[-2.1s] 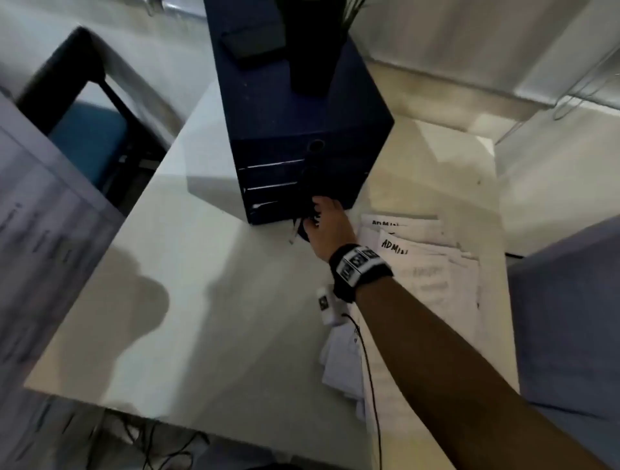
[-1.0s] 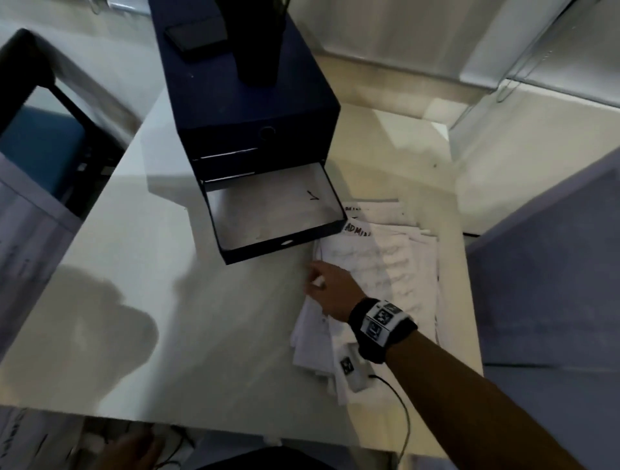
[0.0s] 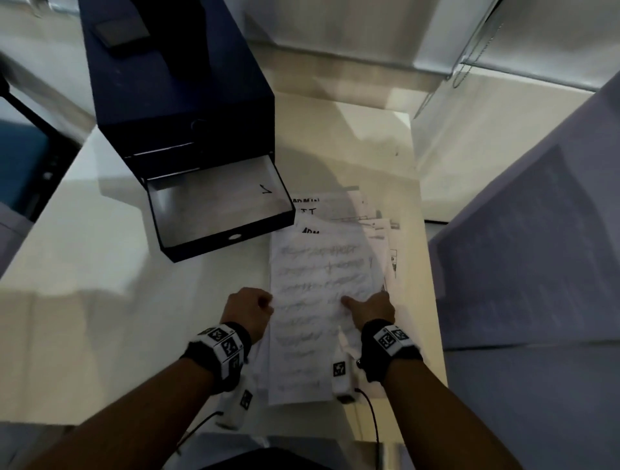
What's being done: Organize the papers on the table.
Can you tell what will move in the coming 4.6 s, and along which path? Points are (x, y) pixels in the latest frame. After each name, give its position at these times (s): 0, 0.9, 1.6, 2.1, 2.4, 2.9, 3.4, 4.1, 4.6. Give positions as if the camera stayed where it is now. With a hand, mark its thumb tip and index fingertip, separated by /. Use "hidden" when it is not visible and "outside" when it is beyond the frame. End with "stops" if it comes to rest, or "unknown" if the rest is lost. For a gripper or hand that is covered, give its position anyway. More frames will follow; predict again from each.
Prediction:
stack of white papers: (322, 300) (358, 273) (250, 269) (257, 293) (260, 291) (245, 327) (285, 305) (252, 263) (252, 270)
left hand: (270, 305)/(269, 297) (318, 279)/(310, 270) (211, 271)/(204, 272) (222, 289)/(213, 294) (222, 279)/(216, 279) (233, 284)/(229, 273) (227, 283)/(231, 279) (215, 268)/(203, 256) (215, 271)/(200, 261)
right hand: (341, 296)/(375, 294) (394, 286)/(392, 275) (341, 288)/(382, 262) (374, 264)/(376, 266) (415, 201)/(427, 196) (279, 199)/(299, 191) (336, 273)/(344, 259) (371, 279)/(400, 265) (350, 285)/(379, 270)

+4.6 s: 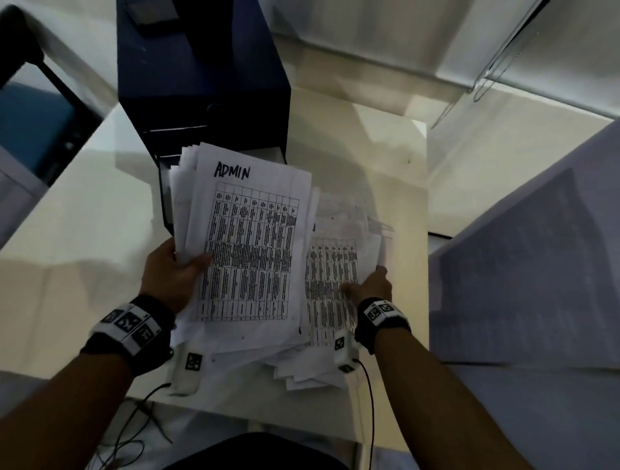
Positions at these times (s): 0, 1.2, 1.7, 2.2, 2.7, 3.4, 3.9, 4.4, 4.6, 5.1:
stack of white papers: (247, 254) (289, 283) (287, 342) (313, 292) (319, 297) (322, 299) (316, 284) (353, 170) (332, 207) (331, 221)
left hand: (213, 252)/(200, 240) (257, 270)/(248, 259) (253, 280)/(249, 269) (250, 246)/(267, 264) (271, 300)/(261, 260) (262, 275)/(255, 258) (284, 274)/(275, 255) (277, 217)/(283, 198) (298, 230)/(293, 198) (296, 233)/(286, 190)
right hand: (344, 284)/(375, 273) (440, 134)/(448, 155) (409, 125)/(413, 129) (363, 290)/(382, 274) (359, 303)/(371, 295) (372, 301)/(384, 288) (349, 288)/(355, 279) (383, 239)/(399, 242) (369, 236)/(396, 215) (413, 203)/(443, 186)

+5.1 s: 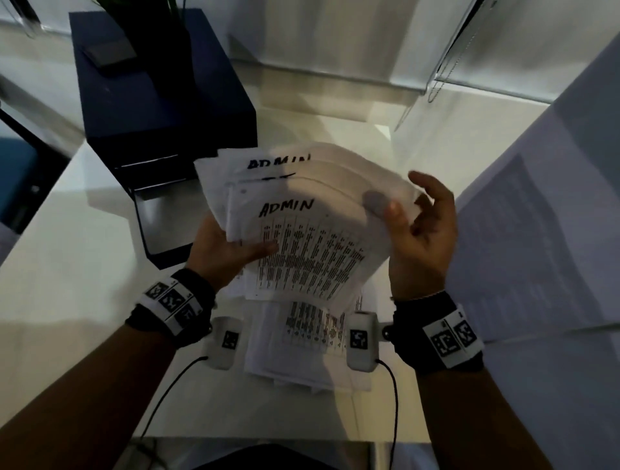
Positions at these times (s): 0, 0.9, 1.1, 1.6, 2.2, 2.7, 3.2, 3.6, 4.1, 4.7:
stack of white papers: (308, 231) (234, 229) (220, 247) (258, 294) (279, 302) (290, 302) (266, 313) (260, 310) (260, 312) (263, 317)
left hand: (278, 247)/(263, 207) (190, 233)/(186, 233) (187, 247)/(182, 253) (231, 286)/(226, 286) (230, 290)/(229, 290) (233, 287)/(232, 292) (231, 293)/(224, 279) (226, 292)/(219, 280) (223, 297)/(216, 287) (226, 300)/(218, 291)
right hand: (380, 204)/(404, 186) (328, 304)/(373, 292) (334, 304)/(369, 292) (374, 249)/(389, 264) (344, 295)/(354, 292) (336, 287)/(346, 283) (350, 292)/(382, 286) (335, 295)/(370, 279) (331, 297)/(352, 290) (402, 217)/(409, 219)

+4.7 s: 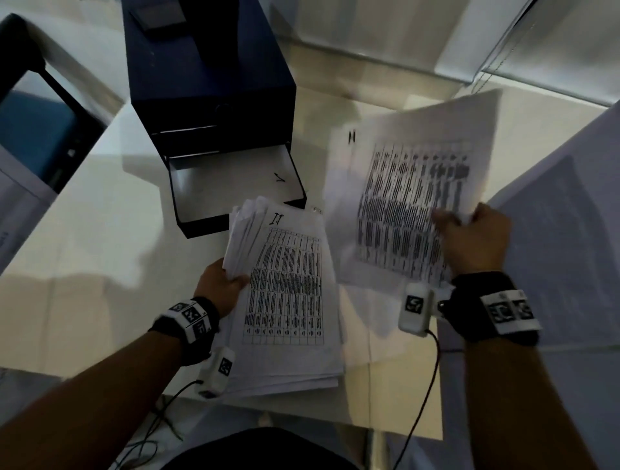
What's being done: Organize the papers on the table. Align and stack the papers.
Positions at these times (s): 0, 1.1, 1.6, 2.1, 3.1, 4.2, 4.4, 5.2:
stack of white papers: (283, 296) (282, 294) (280, 297) (286, 300) (327, 302) (323, 298) (330, 301) (346, 221)
left hand: (249, 274)/(241, 265) (253, 275)/(248, 263) (249, 277)/(244, 266) (257, 279)/(252, 269) (281, 266)/(267, 263) (293, 256)/(267, 249) (301, 266)/(289, 260) (301, 198)/(271, 169)
right hand: (438, 208)/(445, 212) (341, 276)/(373, 274) (340, 271)/(359, 273) (422, 205)/(432, 201) (377, 287)/(385, 280) (358, 267)/(369, 240) (359, 277)/(389, 257) (396, 211)/(430, 188)

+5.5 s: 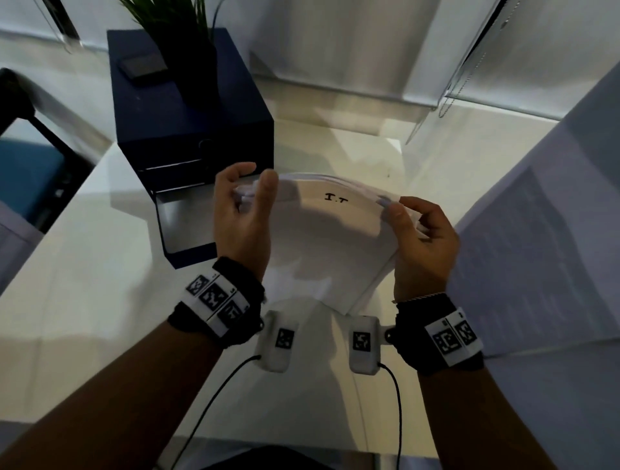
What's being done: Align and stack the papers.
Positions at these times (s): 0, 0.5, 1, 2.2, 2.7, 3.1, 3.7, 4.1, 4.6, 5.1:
left hand: (270, 176)/(256, 169) (256, 177)/(258, 173) (272, 185)/(251, 166) (299, 221)/(287, 188) (290, 209)/(286, 189) (270, 190)/(268, 180) (260, 178)/(262, 172) (288, 215)/(269, 189) (275, 203)/(265, 192) (259, 192)/(264, 183)
right hand: (392, 208)/(399, 203) (395, 201)/(390, 203) (385, 218)/(424, 198) (406, 204)/(407, 199) (364, 229)/(386, 210) (397, 215)/(409, 206) (394, 214)/(416, 200) (356, 228)/(367, 224) (396, 224)/(406, 213) (414, 222)/(406, 210)

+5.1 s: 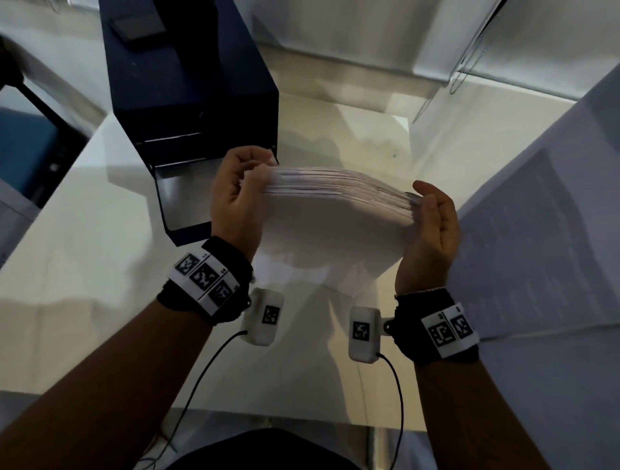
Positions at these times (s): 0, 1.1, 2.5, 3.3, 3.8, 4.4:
stack of white papers: (332, 225) (332, 230) (324, 239) (313, 199) (322, 218) (314, 234)
left hand: (265, 167)/(270, 158) (305, 211)/(296, 189) (289, 228)/(287, 199) (270, 167)/(258, 165) (245, 210)/(238, 204) (241, 204)/(242, 202)
right hand: (425, 202)/(416, 190) (441, 201)/(419, 191) (352, 232)/(367, 210) (385, 204)/(451, 195) (395, 225)/(406, 208) (393, 228)/(390, 227)

